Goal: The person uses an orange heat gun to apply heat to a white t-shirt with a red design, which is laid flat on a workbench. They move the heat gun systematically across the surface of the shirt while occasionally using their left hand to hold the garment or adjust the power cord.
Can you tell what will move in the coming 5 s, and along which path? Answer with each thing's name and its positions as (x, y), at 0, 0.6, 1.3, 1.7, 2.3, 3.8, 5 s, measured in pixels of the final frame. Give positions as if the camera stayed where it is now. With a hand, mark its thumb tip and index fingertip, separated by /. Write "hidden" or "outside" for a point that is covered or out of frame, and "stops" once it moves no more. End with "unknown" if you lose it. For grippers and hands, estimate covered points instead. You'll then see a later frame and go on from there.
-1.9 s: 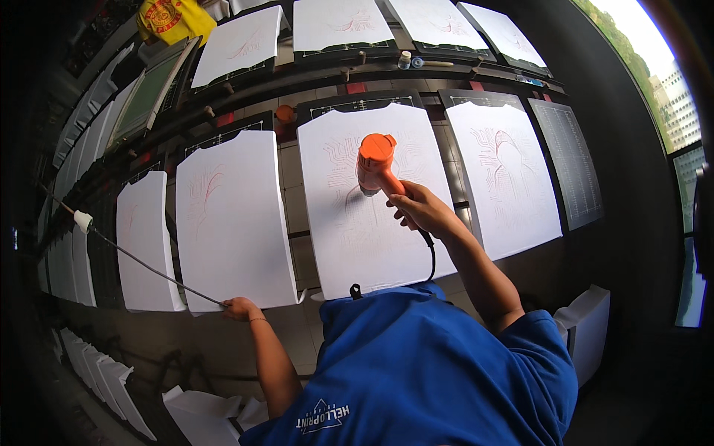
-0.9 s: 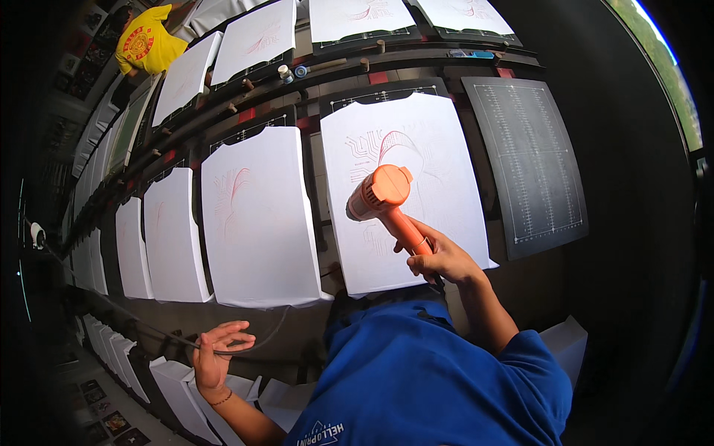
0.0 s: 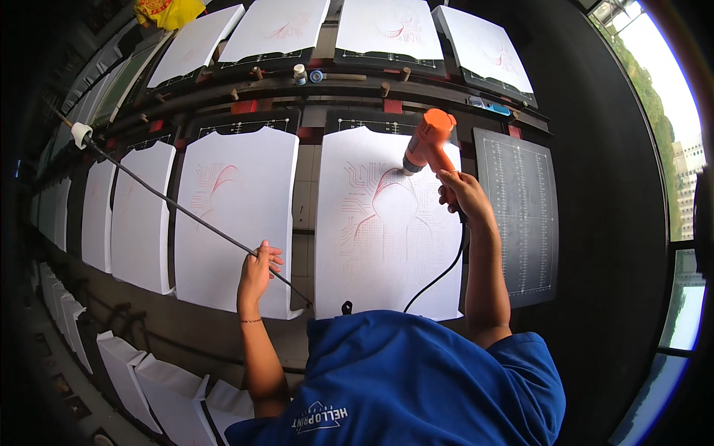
orange heat gun: (432, 143) (396, 143) (382, 163) (373, 140) (357, 145) (344, 185) (346, 205)
black power cord: (212, 229) (220, 170) (217, 159) (157, 189) (157, 189) (225, 162) (172, 261)
left hand: (265, 242)/(279, 255) (271, 178)/(285, 186) (252, 177)/(257, 175) (187, 396)/(227, 276) outside/(302, 364) (245, 166)/(257, 163) (235, 301)/(225, 292)
right hand: (441, 172)/(441, 188) (411, 172)/(413, 184) (405, 199)/(409, 208) (392, 175)/(395, 186) (379, 178)/(382, 188) (370, 223)/(375, 231) (371, 248)/(376, 253)

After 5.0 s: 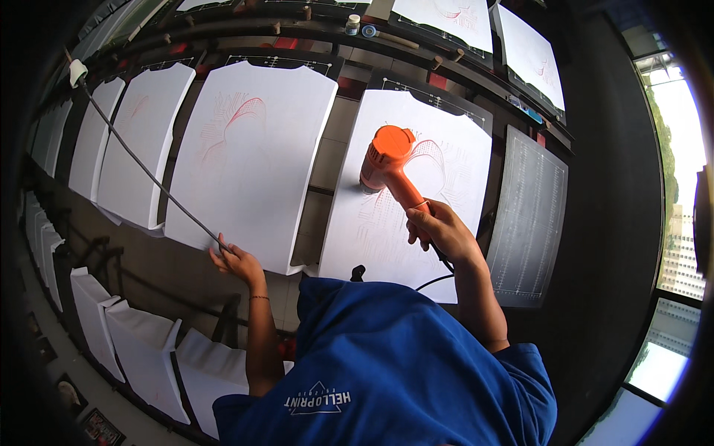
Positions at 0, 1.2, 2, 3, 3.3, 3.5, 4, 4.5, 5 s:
orange heat gun: (390, 163) (428, 184) (386, 200) (400, 230) (405, 235) (415, 241) (433, 168) (412, 233) (533, 284)
black power cord: (167, 194) (183, 187) (183, 195) (185, 192) (177, 195) (168, 191) (172, 175) (202, 269) (464, 408)
left hand: (230, 248)/(220, 237) (226, 238)/(211, 240) (226, 238)/(211, 240) (225, 238)/(211, 239) (223, 239)/(210, 239) (224, 237)/(211, 238) (220, 236)/(208, 233) (296, 305)/(302, 293) (509, 403)/(509, 386)
right hand: (409, 213)/(408, 220) (448, 228)/(445, 234) (411, 249)/(408, 253) (426, 277)/(422, 278) (428, 286)/(425, 283) (438, 290)/(431, 285) (437, 214)/(425, 215) (426, 280)/(416, 270) (522, 323)/(513, 313)

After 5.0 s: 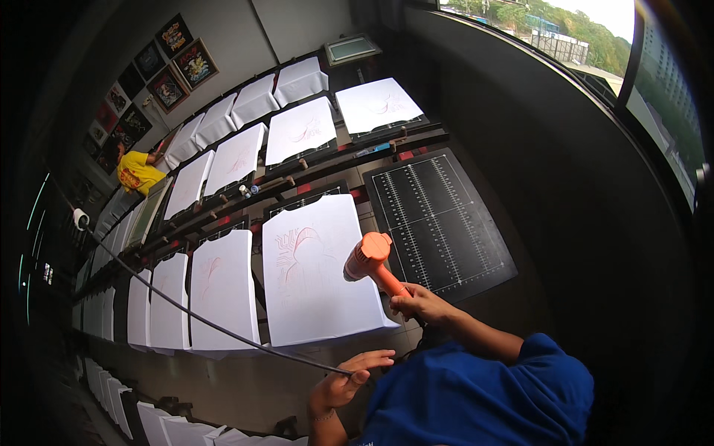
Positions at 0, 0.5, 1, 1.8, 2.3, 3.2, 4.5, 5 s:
orange heat gun: (371, 260) (568, 192) (552, 130) (442, 51) (386, 45) (348, 67) (369, 90) (379, 89)
black power cord: (240, 338) (575, 168) (523, 134) (409, 106) (377, 87) (344, 75) (396, 53) (437, 43)
left hand: (365, 374)/(391, 363) (601, 213)/(600, 223) (552, 151)/(555, 162) (468, 99)/(476, 104) (424, 71)/(431, 72) (372, 60)/(374, 63) (420, 34)/(422, 36) unknown
right hand: (394, 298)/(391, 297) (574, 229)/(565, 216) (563, 157)/(553, 150) (447, 65)/(449, 68) (395, 52)/(398, 55) (359, 59)/(359, 64) (361, 86)/(361, 93) (369, 84)/(370, 92)

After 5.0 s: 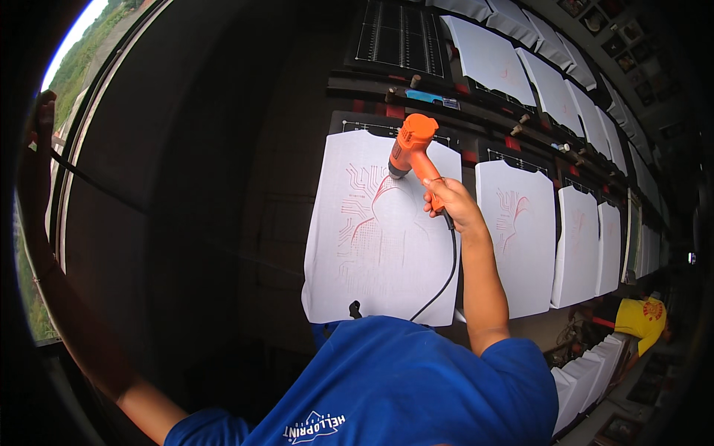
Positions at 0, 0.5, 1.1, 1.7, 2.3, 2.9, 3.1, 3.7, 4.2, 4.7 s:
orange heat gun: (414, 146) (414, 153) (383, 183) (394, 145) (386, 157) (357, 155) (353, 142) (361, 167) (358, 182) (352, 200)
black power cord: (175, 167) (100, 159) (110, 160) (117, 163) (119, 162) (118, 163) (117, 162) (121, 161) (124, 160) (127, 155)
right hand: (428, 179)/(423, 186) (427, 191)/(424, 196) (408, 218)/(409, 225) (409, 177)/(406, 183) (404, 195)/(404, 201) (381, 185)/(384, 192) (373, 178)/(376, 186) (383, 201)/(384, 207) (381, 221)/(384, 227) (375, 244)/(378, 249)

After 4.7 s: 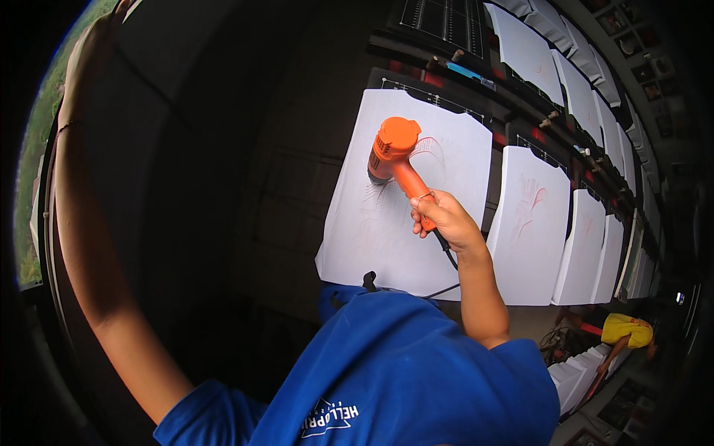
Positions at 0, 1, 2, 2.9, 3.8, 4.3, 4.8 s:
orange heat gun: (395, 153) (395, 180) (377, 227) (427, 207) (506, 262) (595, 215) (585, 190)
black power cord: (145, 80) (152, 71) (181, 104) (147, 61) (288, 19) (433, 129) (463, 188)
left hand: (118, 12)/(109, 20) (125, 10)/outside outside/(115, 21) outside/(110, 28) (222, 161)/(213, 159) (338, 232)/(324, 240) (341, 236)/(335, 231)
right hand: (414, 201)/(413, 208) (411, 226)/(406, 230) (390, 282)/(389, 281) (429, 253)/(425, 254) (508, 307)/(496, 302) (592, 236)/(582, 237) (584, 213)/(576, 216)

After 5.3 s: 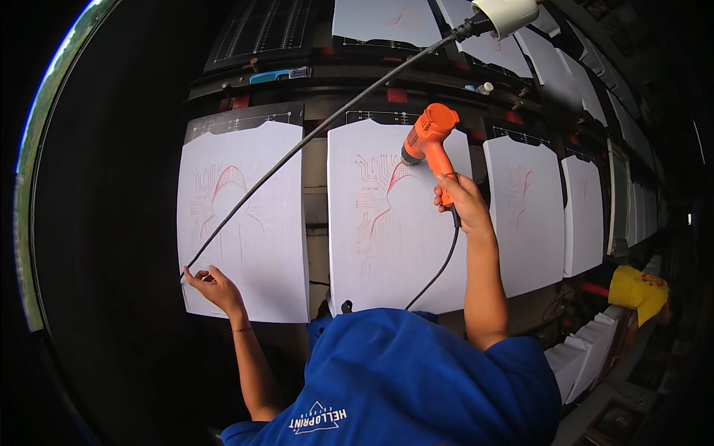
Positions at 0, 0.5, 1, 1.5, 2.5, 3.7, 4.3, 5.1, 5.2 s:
orange heat gun: (431, 136) (422, 139) (404, 135) (396, 164) (367, 144) (367, 173) (395, 185) (381, 218) (403, 205)
black power cord: (284, 159) (259, 218) (259, 218) (259, 218) (259, 218) (119, 231) (306, 225) (296, 206) (297, 214)
left hand: (212, 266)/(194, 262) (503, 437)/(509, 407) outside outside (425, 348)/(418, 309) (145, 302)/(149, 306) (243, 296)/(244, 300) (249, 285)/(251, 293) (248, 285)/(251, 293)
right hand: (441, 176)/(437, 183) (438, 180)/(432, 181) (421, 172)/(417, 175) (422, 196)/(420, 202) (388, 184)/(388, 189) (389, 216)/(391, 221) (417, 224)/(417, 229) (414, 248)/(413, 251) (424, 241)/(423, 243)

